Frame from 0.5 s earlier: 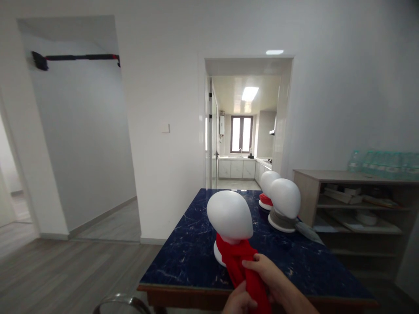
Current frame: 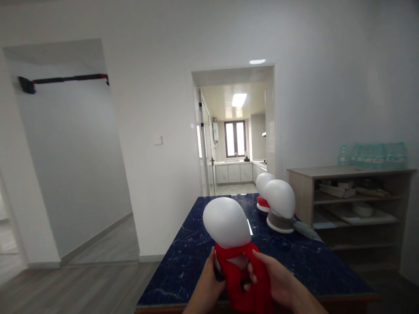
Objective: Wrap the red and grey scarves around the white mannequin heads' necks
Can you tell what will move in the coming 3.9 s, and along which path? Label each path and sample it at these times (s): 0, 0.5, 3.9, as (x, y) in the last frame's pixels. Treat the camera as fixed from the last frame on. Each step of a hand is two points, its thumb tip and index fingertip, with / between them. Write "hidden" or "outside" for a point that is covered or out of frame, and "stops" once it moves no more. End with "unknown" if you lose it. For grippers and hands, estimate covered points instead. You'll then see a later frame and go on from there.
red scarf: (244, 275) (262, 270) hidden
left hand: (231, 278)/(219, 246) (228, 283)/(217, 246) (219, 243)/(219, 236)
right hand: (253, 252)/(249, 263) (304, 301)/(277, 272) unknown

